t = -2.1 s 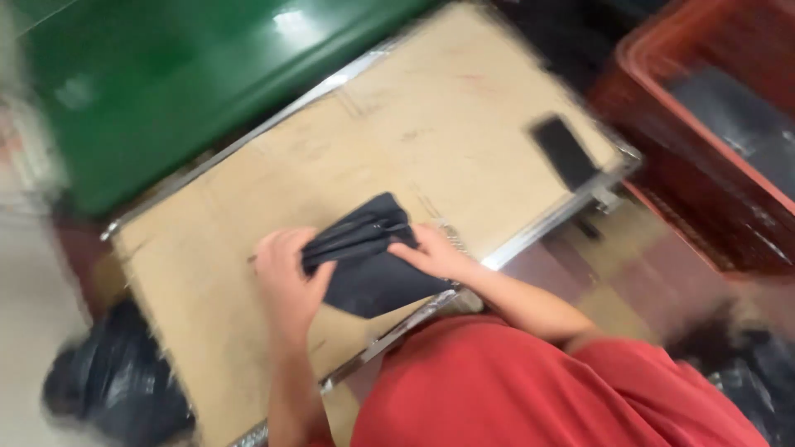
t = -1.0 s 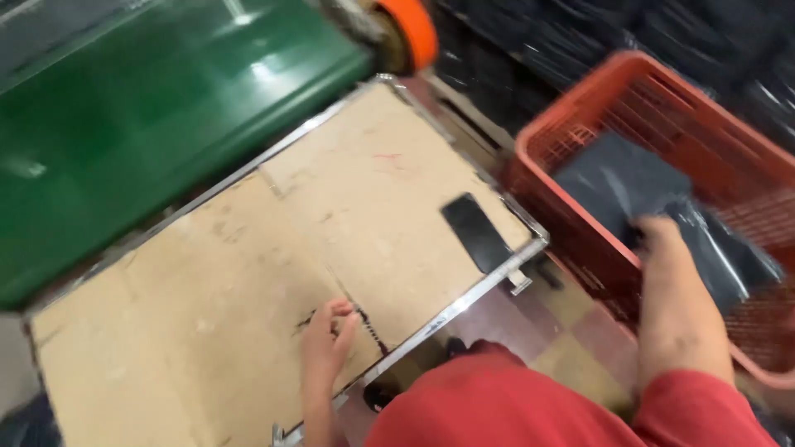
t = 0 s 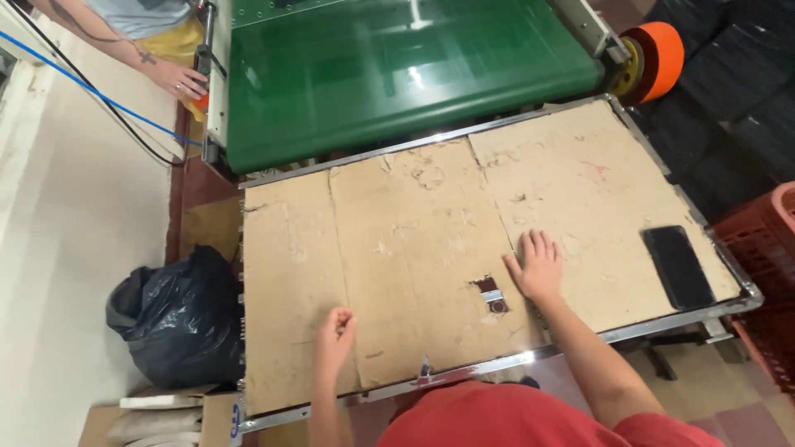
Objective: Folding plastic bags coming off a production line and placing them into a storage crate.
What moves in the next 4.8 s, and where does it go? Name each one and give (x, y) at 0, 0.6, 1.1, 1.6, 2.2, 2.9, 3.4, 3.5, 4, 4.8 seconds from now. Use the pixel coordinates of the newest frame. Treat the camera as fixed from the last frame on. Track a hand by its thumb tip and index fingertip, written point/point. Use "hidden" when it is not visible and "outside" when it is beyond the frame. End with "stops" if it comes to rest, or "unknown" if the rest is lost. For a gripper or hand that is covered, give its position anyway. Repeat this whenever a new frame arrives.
black plastic bag: hidden hidden hidden hidden (351, 44) (353, 114) (369, 280) (374, 285) (383, 225) (377, 233)
black plastic bag: hidden hidden hidden hidden (478, 22) (519, 101) (534, 164) stops
left hand: (353, 320)/(353, 318) (334, 284)/(332, 287) (333, 283)/(332, 287) (356, 206)/(356, 208) (348, 160)/(355, 166) (345, 199)/(345, 216) unknown
right hand: (504, 257)/(525, 234) (500, 260)/(521, 233) (501, 256)/(519, 233) (501, 171)/(497, 174) (512, 125)/(499, 132) (533, 227)/(529, 233) (473, 320)/(463, 294) (479, 332)/(480, 323) (478, 204)/(454, 227) (465, 277)/(476, 269)

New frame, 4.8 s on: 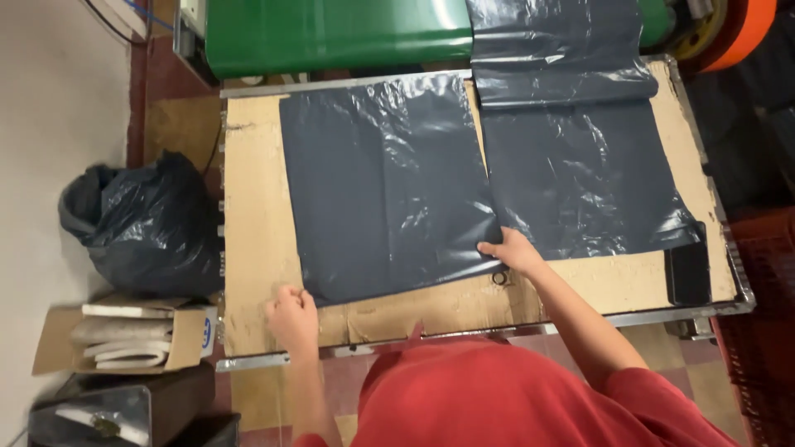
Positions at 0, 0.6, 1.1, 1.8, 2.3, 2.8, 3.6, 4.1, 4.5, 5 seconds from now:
black plastic bag: (389, 189) (392, 187) (397, 232) (401, 243) (401, 245) (397, 243) (418, 256) (384, 269) stops
black plastic bag: (574, 130) (574, 130) (574, 130) (574, 130) (574, 130) (574, 130) (574, 130) (574, 130) (585, 124) (603, 111)
left hand: (302, 294)/(296, 297) (435, 203)/(422, 176) (322, 211)/(316, 215) (400, 243)/(395, 214) (395, 226)/(382, 199) (358, 318)/(337, 280) (363, 263)/(356, 267) (467, 257)/(460, 236) (538, 262)/(539, 224) (521, 245)/(534, 214)
right hand: (475, 249)/(486, 240) (428, 115)/(446, 82) (476, 207)/(477, 209) (380, 279)/(382, 240) (410, 231)/(415, 196) (420, 244)/(434, 205) (452, 283)/(444, 284) (628, 214)/(645, 203) (644, 195)/(677, 192) (706, 139)/(722, 117)

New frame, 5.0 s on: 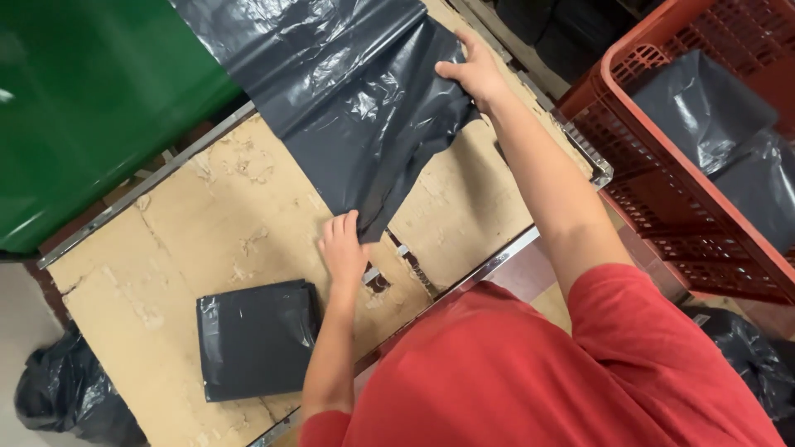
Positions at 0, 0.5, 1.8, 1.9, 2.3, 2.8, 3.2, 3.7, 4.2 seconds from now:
black plastic bag: (348, 87) (405, 233) (352, 159) (359, 159) (360, 175) (377, 194) (376, 195) (381, 200) (408, 198)
left hand: (364, 246)/(354, 215) (350, 434)/(354, 410) (278, 187)/(266, 181) (306, 170)/(295, 155) (318, 162)/(312, 147) (301, 249)/(286, 238) (309, 270)/(314, 259) (357, 291)/(338, 288) (429, 282)/(415, 282)
right hand: (440, 68)/(448, 34) (600, 198)/(571, 183) (381, 74)/(398, 49) (380, 73)/(393, 51) (396, 88)/(394, 74) (465, 157)/(445, 151) (464, 166)/(456, 158) (482, 209)/(478, 209) (435, 276)/(413, 252)

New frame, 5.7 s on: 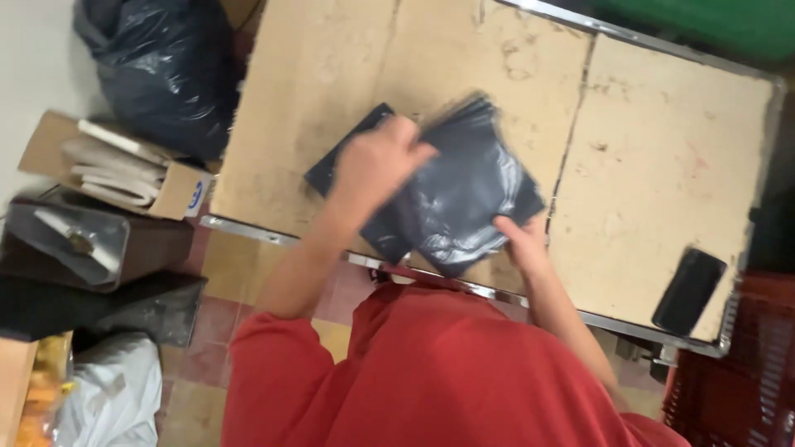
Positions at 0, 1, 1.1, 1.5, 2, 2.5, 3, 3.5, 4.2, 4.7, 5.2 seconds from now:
black plastic bag: (348, 180) (348, 180) (376, 181) (446, 221) (761, 347) outside outside hidden hidden hidden hidden
black plastic bag: (466, 186) (395, 174) (392, 174) (458, 219) outside outside outside hidden hidden hidden hidden
left hand: (437, 159)/(415, 151) (374, 139)/(353, 108) (376, 132)/(357, 114) (451, 191)/(455, 168) (587, 249)/(592, 242) (596, 253)/(599, 251) (574, 268)/(574, 261) (481, 252)/(477, 241) (337, 179)/(338, 180) (341, 122)/(336, 124) (341, 118)/(335, 121)
right hand: (496, 209)/(503, 197) (365, 244)/(359, 207) (364, 242)/(364, 205) (483, 216)/(497, 181) (771, 407)/outside outside outside outside (532, 191)/(574, 179) (521, 194)/(571, 178) (522, 190)/(570, 175)

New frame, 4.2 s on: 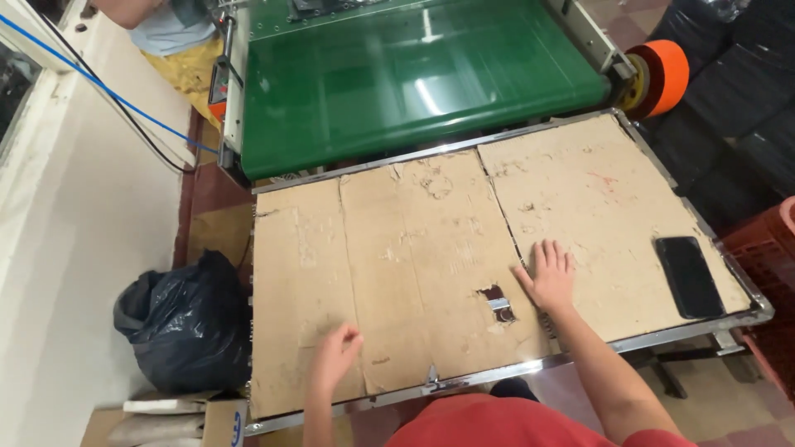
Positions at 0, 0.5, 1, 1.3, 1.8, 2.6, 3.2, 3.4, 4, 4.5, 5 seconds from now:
black plastic bag: hidden hidden hidden hidden (353, 21) (358, 102) (356, 277) (371, 296) (378, 245) (375, 244) (386, 253)
black plastic bag: hidden hidden hidden hidden (465, 0) (507, 69) (526, 149) stops
left hand: (358, 337)/(359, 338) (343, 294)/(340, 297) (342, 290)/(339, 295) (358, 257)/(357, 256) (379, 183)/(380, 190) (350, 184)/(344, 214) (360, 357)/(346, 365) (342, 365)/(326, 350) (339, 328)/(323, 338) (345, 337)/(336, 328) (388, 260)/(368, 244)
right hand: (513, 268)/(537, 243) (507, 275)/(536, 243) (506, 272)/(533, 242) (512, 236)/(523, 222) (511, 165)/(504, 168) (527, 161)/(525, 169) (478, 296)/(477, 281) (507, 316)/(513, 318) (464, 263)/(477, 242) (474, 286)/(470, 263) (435, 210)/(448, 188)

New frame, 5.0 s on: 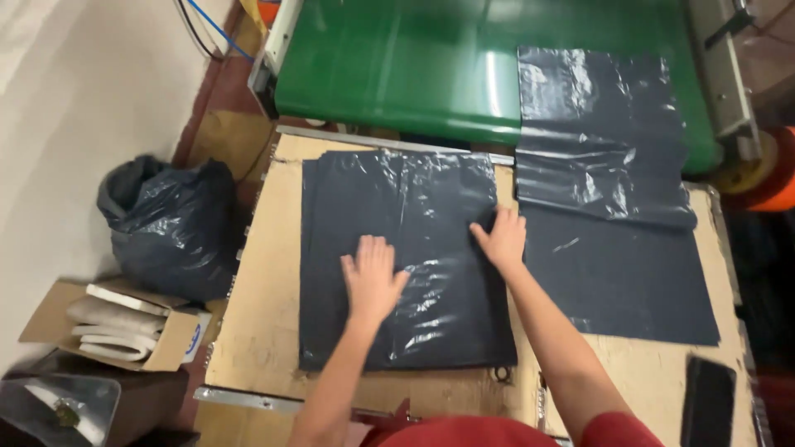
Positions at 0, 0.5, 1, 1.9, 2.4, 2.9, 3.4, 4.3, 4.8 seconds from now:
black plastic bag: (404, 261) (404, 252) (401, 304) (391, 321) (418, 355) (448, 326) (445, 325) (452, 330) (445, 335)
left hand: (404, 271)/(388, 245) (395, 239)/(401, 228) (292, 235)/(314, 242) (351, 367)/(331, 317) (400, 369)/(396, 364) (392, 296)/(383, 293) (429, 273)/(448, 258) (432, 262)/(417, 262) (439, 265)/(421, 256)
right hand: (473, 226)/(496, 207) (462, 180)/(468, 171) (493, 314)/(489, 314) (439, 300)/(458, 263) (399, 417)/(395, 398) (479, 359)/(468, 359) (494, 352)/(506, 312) (498, 342)/(506, 338) (464, 304)/(480, 301)

